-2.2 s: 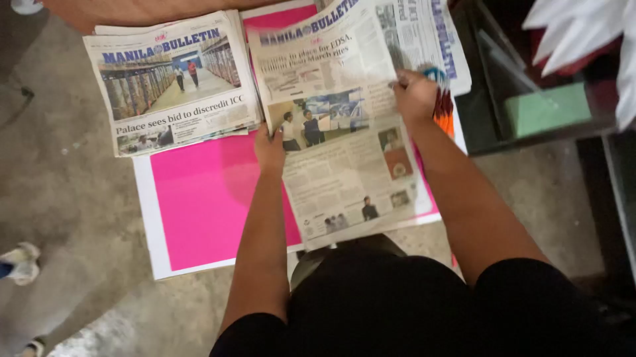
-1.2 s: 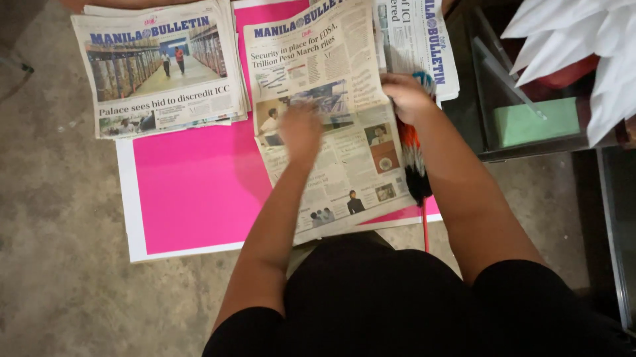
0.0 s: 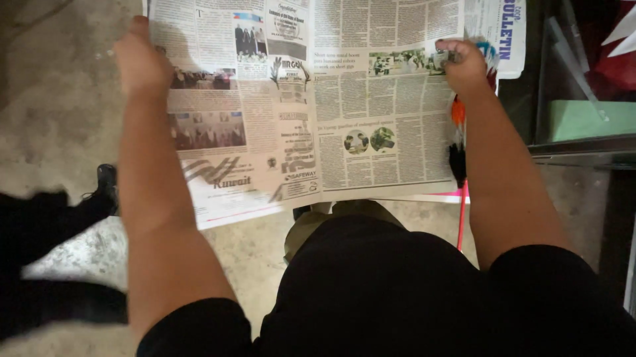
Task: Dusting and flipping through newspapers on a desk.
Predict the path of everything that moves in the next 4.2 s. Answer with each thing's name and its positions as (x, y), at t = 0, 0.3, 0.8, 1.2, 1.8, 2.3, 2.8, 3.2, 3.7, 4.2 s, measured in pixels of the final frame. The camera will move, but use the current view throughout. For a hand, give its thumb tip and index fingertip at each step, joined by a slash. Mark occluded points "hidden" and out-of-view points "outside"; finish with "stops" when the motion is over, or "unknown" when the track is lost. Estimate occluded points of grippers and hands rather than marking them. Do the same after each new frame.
Manila Bulletin newspaper with EDSA headline: (310, 84) (316, 83) (354, 97) stops
multicolored duster with red handle: (458, 131) (458, 131) (458, 131) (458, 131) (458, 131) (458, 131) (518, 137) (514, 149) (439, 186) (388, 206)
left hand: (151, 57)/(144, 23) (213, 65)/(182, 19) (322, 131)/(315, 101) (315, 64)/(314, 40) (327, 57)/(326, 27) (328, 128)/(327, 97) (359, 199)/(358, 166) (358, 202)/(358, 168) (361, 207)/(359, 169) (356, 201)/(351, 168)
right hand: (450, 69)/(439, 49) (453, 70)/(442, 49) (329, 131)/(332, 102) (312, 149)/(312, 117) (306, 157)/(317, 127) (323, 165)/(325, 132) (507, 195)/(528, 200) (481, 216)/(489, 209) (441, 237)/(438, 233) (412, 239)/(412, 234)

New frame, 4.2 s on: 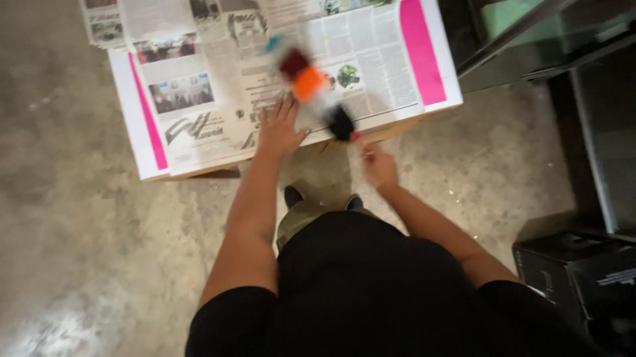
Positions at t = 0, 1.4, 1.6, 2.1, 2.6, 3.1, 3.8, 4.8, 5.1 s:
multicolored duster with red handle: (325, 102) outside outside outside outside (307, 58) (188, 136) (263, 24) (190, 4)
left hand: (307, 134)/(294, 104) (305, 116)/(293, 62) (301, 120)/(294, 56) (302, 125)/(290, 62) (297, 130)/(289, 66) (324, 114)/(321, 113) (221, 182)/(219, 179) (259, 93)/(251, 79) (208, 70)/(202, 75)
right hand: (366, 154)/(366, 152) (328, 69)/(330, 68) (351, 69)/(353, 67) (373, 64)/(373, 62) (364, 60)/(366, 59) (326, 134)/(327, 131) (316, 128)/(309, 110) (312, 138)/(306, 119) (312, 140)/(305, 120)

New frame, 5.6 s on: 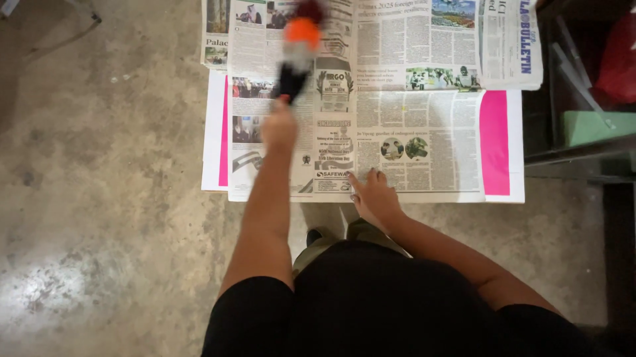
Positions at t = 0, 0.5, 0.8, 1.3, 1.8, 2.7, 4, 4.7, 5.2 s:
Manila Bulletin newspaper with EDSA headline: (355, 89) (355, 89) (355, 89) (355, 89) (355, 89) (355, 89) (375, 94) (401, 103) (372, 96)
multicolored duster with red handle: (297, 58) (280, 79) (360, 96) (518, 64) (527, 86) stops
left hand: (281, 112)/(275, 98) (295, 137)/(296, 129) (365, 159)/(366, 151) (412, 205)/(422, 176) (421, 208)/(433, 183) (444, 212)/(458, 163) (474, 185)/(459, 149) (401, 88)/(389, 80) (273, 81)/(270, 85)
right hand: (355, 194)/(351, 174) (359, 189)/(354, 170) (363, 181)/(360, 173) (514, 147)/(519, 131) (488, 108)/(497, 102) (489, 105)/(493, 101) (508, 97)/(506, 100) (461, 89)/(428, 89) (381, 116)/(378, 90)

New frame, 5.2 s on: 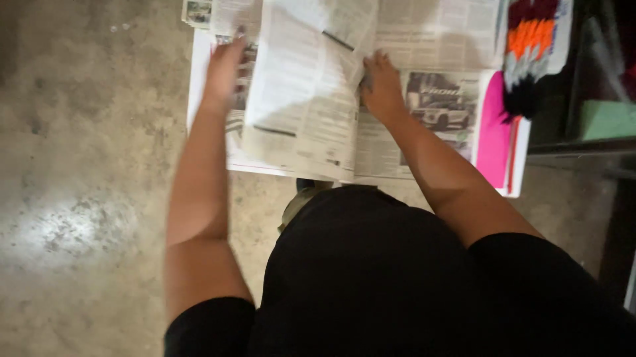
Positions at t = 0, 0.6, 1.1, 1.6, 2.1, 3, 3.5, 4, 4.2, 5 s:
Manila Bulletin newspaper with EDSA headline: (358, 67) (346, 66) (349, 56) stops
multicolored duster with red handle: (525, 66) (525, 66) (525, 66) (525, 66) (525, 66) (530, 65) (394, 125) (402, 131) (410, 140) (498, 145)
left hand: (243, 44)/(243, 48) (221, 66)/(222, 66) (266, 79)/(259, 49) (362, 66)/(358, 29) (360, 65)/(353, 21) (372, 173)/(365, 139) (366, 169)/(357, 136) (368, 166)/(357, 135) (366, 165)/(356, 133) (363, 163)/(354, 132)
right hand: (366, 91)/(365, 62) (361, 88)/(369, 58) (351, 91)/(360, 62) (332, 130)/(343, 101) (332, 150)/(336, 119) (505, 151)/(505, 150) (418, 202)/(416, 199) (423, 210)/(424, 206) (431, 215)/(433, 206) (490, 223)/(487, 220)

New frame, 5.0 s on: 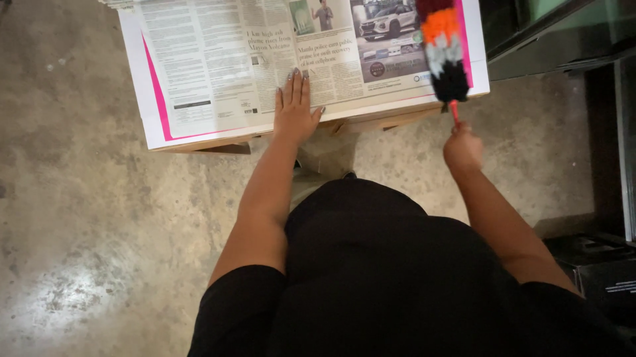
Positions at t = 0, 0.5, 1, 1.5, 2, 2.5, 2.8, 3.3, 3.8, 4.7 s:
multicolored duster with red handle: (444, 52) outside outside outside outside outside outside (328, 3) (286, 51) (206, 97)
left hand: (321, 106)/(304, 79) (311, 85)/(298, 56) (307, 54)/(294, 6) (308, 53)/(294, 5) (308, 53)/(294, 7) (308, 53)/(296, 8) (306, 55)/(291, 13) (302, 46)/(289, 34) (294, 105)/(293, 116) (225, 141)/(229, 154)
right hand: (459, 130)/(457, 131) (411, 71)/(411, 63) (329, 42)/(330, 39) (348, 17)/(349, 8) (390, 30)/(393, 17) (380, 35)/(385, 24) (343, 49)/(344, 35) (364, 93)/(362, 80) (344, 105)/(337, 89) (350, 97)/(342, 84)

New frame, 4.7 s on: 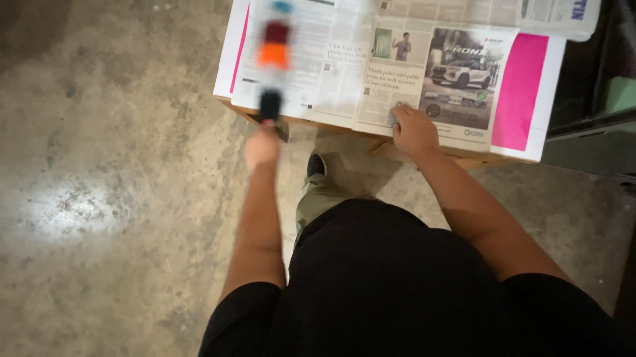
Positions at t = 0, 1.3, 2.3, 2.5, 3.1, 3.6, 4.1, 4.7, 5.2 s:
Manila Bulletin newspaper with EDSA headline: (374, 22) (374, 22) (374, 22) (374, 22) (381, 34) (388, 35) (390, 38) (409, 45) (406, 47)
multicolored duster with red handle: (271, 79) outside (444, 28) (536, 43) (574, 54) stops
left hand: (272, 123)/(269, 136) (302, 50)/(302, 45) (431, 104)/(436, 97) (433, 154)/(444, 135) (432, 158)/(434, 155) (429, 134)/(430, 114) (411, 118)/(413, 97) outside outside/(296, 4)
right hand: (398, 126)/(395, 112) (401, 113)/(399, 93) (425, 134)/(427, 128) (498, 146)/(501, 140) (507, 143)/(513, 148) (515, 146)/(526, 133) (517, 116)/(524, 114) (395, 78)/(397, 76) (422, 73)/(425, 45)

